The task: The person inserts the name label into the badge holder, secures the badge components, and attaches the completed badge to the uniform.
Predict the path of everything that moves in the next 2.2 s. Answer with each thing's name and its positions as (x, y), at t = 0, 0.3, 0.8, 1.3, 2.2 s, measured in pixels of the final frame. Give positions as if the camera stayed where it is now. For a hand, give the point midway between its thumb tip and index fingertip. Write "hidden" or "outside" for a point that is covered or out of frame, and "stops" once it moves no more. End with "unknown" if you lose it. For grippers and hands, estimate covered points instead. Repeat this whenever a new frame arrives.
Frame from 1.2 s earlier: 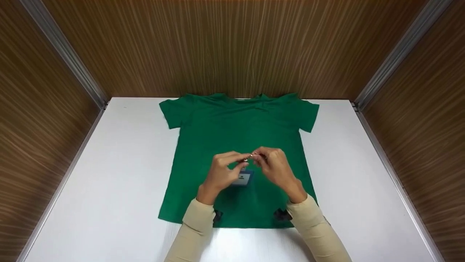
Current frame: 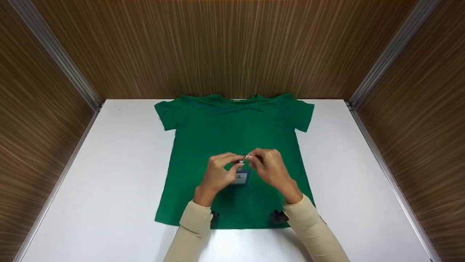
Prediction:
blue badge holder with metal clip: (239, 177) (239, 178) (240, 179) (240, 177) (243, 163)
left hand: (248, 160) (249, 160) (251, 156) (249, 150) (251, 129)
right hand: (251, 156) (251, 156) (253, 155) (254, 153) (266, 125)

